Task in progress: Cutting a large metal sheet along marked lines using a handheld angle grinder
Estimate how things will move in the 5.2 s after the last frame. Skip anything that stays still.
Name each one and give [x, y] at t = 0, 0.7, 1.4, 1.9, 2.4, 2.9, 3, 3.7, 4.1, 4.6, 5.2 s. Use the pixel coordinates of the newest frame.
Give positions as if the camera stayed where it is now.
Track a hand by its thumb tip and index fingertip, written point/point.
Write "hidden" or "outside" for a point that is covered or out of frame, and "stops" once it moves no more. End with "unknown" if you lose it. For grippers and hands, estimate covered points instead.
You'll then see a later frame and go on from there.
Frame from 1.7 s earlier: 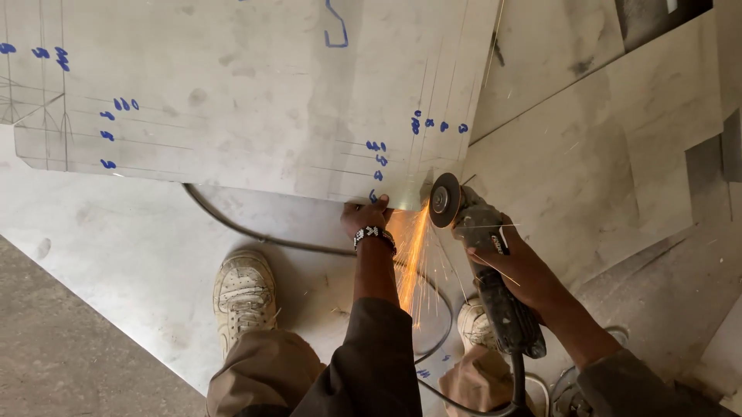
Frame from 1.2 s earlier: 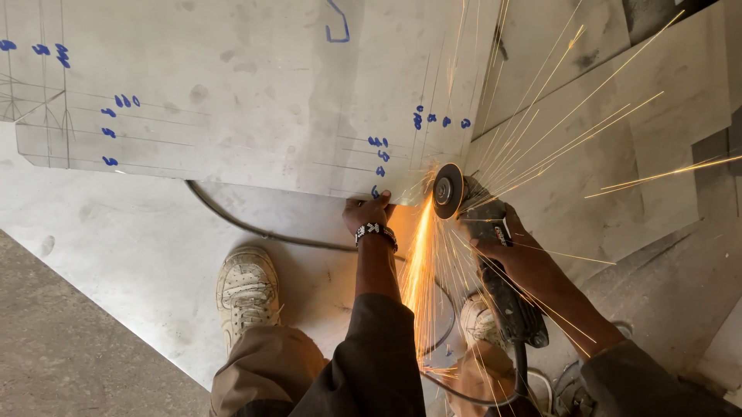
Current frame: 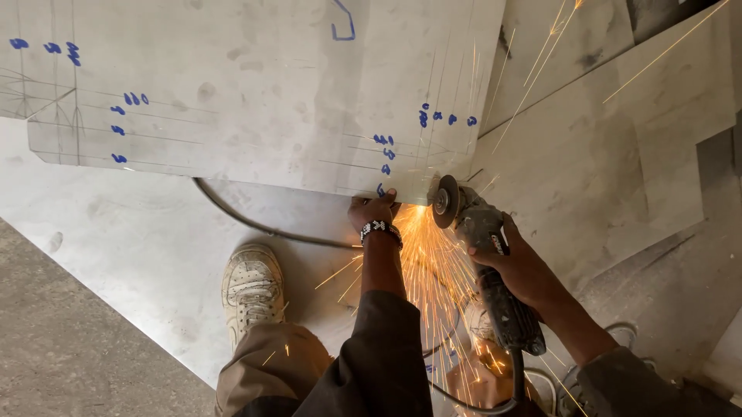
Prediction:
corded angle grinder: [489, 253] [512, 244] [489, 237] [486, 230] [474, 210] [485, 231] [486, 234] [475, 210] [470, 205] [474, 218] [476, 212]
large metal sheet with blue markings: [269, 83] [265, 105] [273, 107] [279, 95] [273, 85] [277, 98] [278, 96] [276, 85] stops
left hand: [394, 187]/[374, 191] [323, 182]/[336, 191] [325, 182]/[341, 193] [328, 183]/[330, 202] [331, 180]/[339, 198] [330, 181]/[340, 198] [332, 181]/[349, 195] [335, 181]/[352, 196] [336, 183]/[352, 196] [339, 181]/[355, 200] [342, 179]/[354, 205]
right hand: [462, 252]/[502, 212] [495, 256]/[502, 188] [469, 248]/[477, 183] [461, 240]/[461, 184] [450, 222]/[460, 154] [458, 243]/[463, 183] [463, 245]/[469, 184] [450, 224]/[449, 166] [444, 218]/[449, 159] [451, 229]/[461, 164] [452, 225]/[462, 159]

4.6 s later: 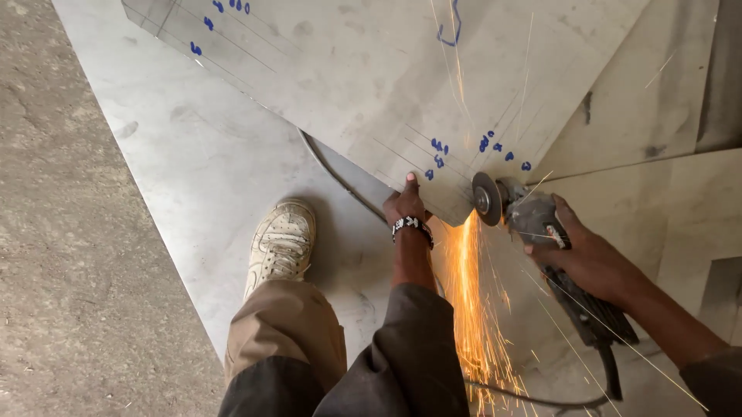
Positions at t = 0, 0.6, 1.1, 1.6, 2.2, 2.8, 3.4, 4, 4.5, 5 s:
corded angle grinder: [548, 246] [551, 241] [549, 229] [545, 231] [543, 233] [550, 250] [627, 325] [628, 298] [637, 311] [525, 328]
large metal sheet with blue markings: [392, 70] [396, 69] [397, 70] [394, 72] [392, 72] [392, 73] [288, 22] [287, 21] [292, 26] [302, 74]
left hand: [411, 174]/[418, 197] [413, 174]/[416, 201] [413, 174]/[420, 195] [413, 174]/[417, 198] [412, 173]/[417, 195] [408, 174]/[406, 191] [149, 145]/[127, 166] [395, 149]/[377, 168] [345, 170]/[350, 178] [335, 231]/[331, 231]
right hand: [529, 247]/[548, 195] [529, 244]/[549, 191] [525, 229]/[539, 181] [526, 234]/[537, 191] [524, 234]/[549, 179] [534, 254]/[555, 198] [618, 323]/[629, 255] [624, 297]/[629, 239] [630, 311]/[625, 258] [517, 330]/[530, 286]

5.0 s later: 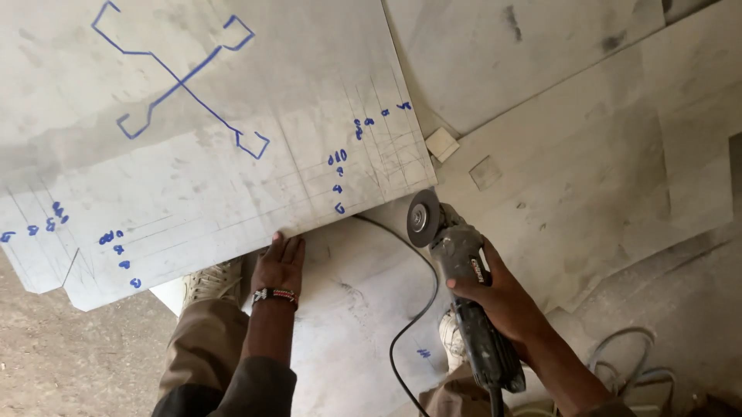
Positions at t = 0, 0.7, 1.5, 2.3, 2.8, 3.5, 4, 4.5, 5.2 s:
corded angle grinder: [466, 278] [447, 265] [451, 255] [446, 254] [440, 263] [444, 247] [502, 238] [599, 81] [562, 164]
large metal sheet with blue markings: [191, 104] [180, 109] [167, 100] [162, 98] [165, 98] [162, 94] [177, 110] [256, 167] [375, 119]
left hand: [281, 236]/[281, 237] [285, 215]/[304, 215] [286, 216]/[306, 218] [286, 217]/[305, 216] [288, 216]/[305, 218] [288, 217]/[301, 220] [280, 219]/[299, 221] [408, 231]/[388, 222] [351, 244]/[347, 241]
right hand: [449, 284]/[471, 235] [422, 266]/[460, 227] [424, 251]/[458, 219] [424, 251]/[446, 220] [415, 264]/[451, 228] [415, 251]/[453, 221] [484, 245]/[506, 194] [594, 106]/[538, 39] [559, 191]/[512, 126]

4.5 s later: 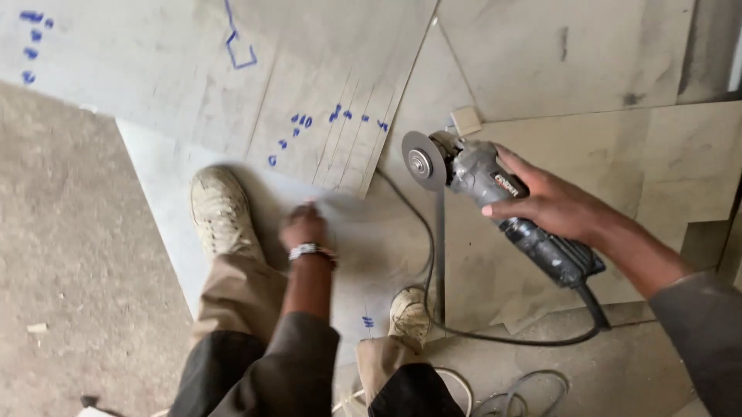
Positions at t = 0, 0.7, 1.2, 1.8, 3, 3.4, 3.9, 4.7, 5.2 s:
corded angle grinder: [504, 202] [450, 246] [310, 209] [294, 194] [289, 192] [286, 191] [291, 191] [304, 195] [299, 197]
large metal sheet with blue markings: [220, 58] [344, 104] [263, 97] [227, 111] [214, 110] [217, 110] [216, 111] [222, 112] [227, 108]
left hand: [321, 224]/[311, 206] [265, 198]/[264, 193] [239, 187]/[232, 183] [234, 189]/[223, 184] [232, 190]/[223, 185] [232, 188]/[223, 184] [233, 189]/[223, 184] [240, 190]/[231, 185] [240, 188]/[232, 184]
right hand: [487, 213]/[493, 146] [433, 262]/[441, 196] [289, 238]/[302, 163] [275, 215]/[276, 145] [269, 215]/[271, 145] [266, 215]/[267, 144] [270, 213]/[272, 143] [285, 215]/[290, 146] [280, 219]/[279, 149]

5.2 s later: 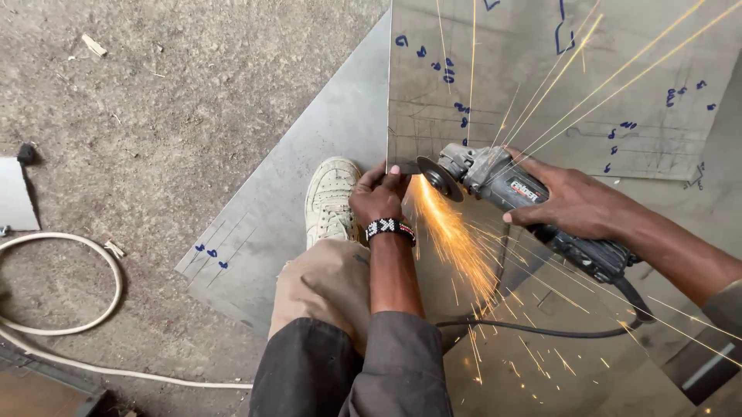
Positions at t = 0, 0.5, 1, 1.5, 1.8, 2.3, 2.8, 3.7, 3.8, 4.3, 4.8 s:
corded angle grinder: [524, 202] [522, 203] [584, 255] [583, 268] [579, 263] [576, 262] [577, 257] [576, 255] [573, 257] [576, 261] [576, 264]
large metal sheet with blue markings: [559, 78] [562, 75] [576, 100] [578, 119] [576, 119] [578, 118] [582, 111] stops
left hand: [399, 169]/[387, 161] [401, 170]/[388, 162] [448, 204]/[435, 200] [456, 213]/[443, 205] [456, 213]/[443, 205] [456, 215]/[443, 207] [458, 219]/[447, 211] [461, 217]/[449, 212] [461, 217]/[449, 213] [464, 219]/[451, 215] [466, 221]/[454, 217]
right hand: [502, 217]/[506, 144] [504, 220]/[505, 148] [569, 259]/[579, 202] [569, 270]/[578, 219] [567, 266]/[578, 215] [563, 267]/[578, 215] [563, 264]/[579, 211] [555, 263]/[579, 213] [556, 267]/[580, 216] stops

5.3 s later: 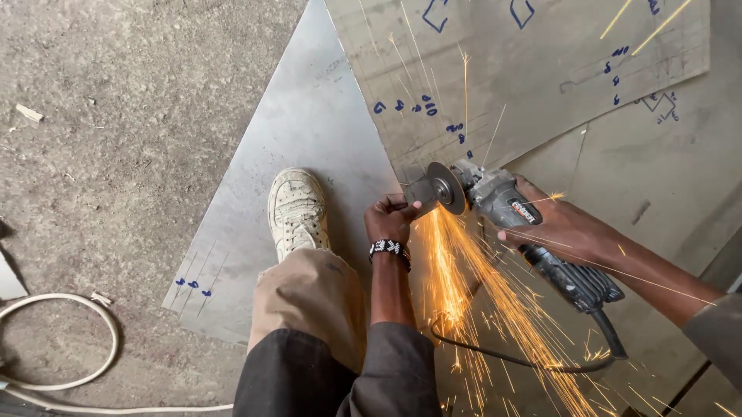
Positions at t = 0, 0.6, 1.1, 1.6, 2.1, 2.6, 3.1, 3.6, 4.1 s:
corded angle grinder: [519, 225] [623, 263] [579, 289] [519, 257] [526, 243] [532, 239] [523, 242] [519, 240] [520, 232]
large metal sheet with blue markings: [512, 72] [485, 73] [453, 50] [428, 31] [429, 29] [431, 26] stops
left hand: [421, 208]/[409, 205] [444, 159]/[413, 153] [432, 143]/[417, 138] [418, 140]/[412, 135] [421, 139]/[415, 135] [420, 141]/[414, 135] [426, 137]/[420, 130] stops
right hand: [502, 236]/[521, 176] [612, 258]/[622, 219] [578, 285]/[584, 264] [519, 245]/[530, 237] [518, 216]/[532, 218] [521, 209]/[536, 217] [512, 218]/[534, 223] [510, 213]/[531, 224] [509, 206]/[526, 217]

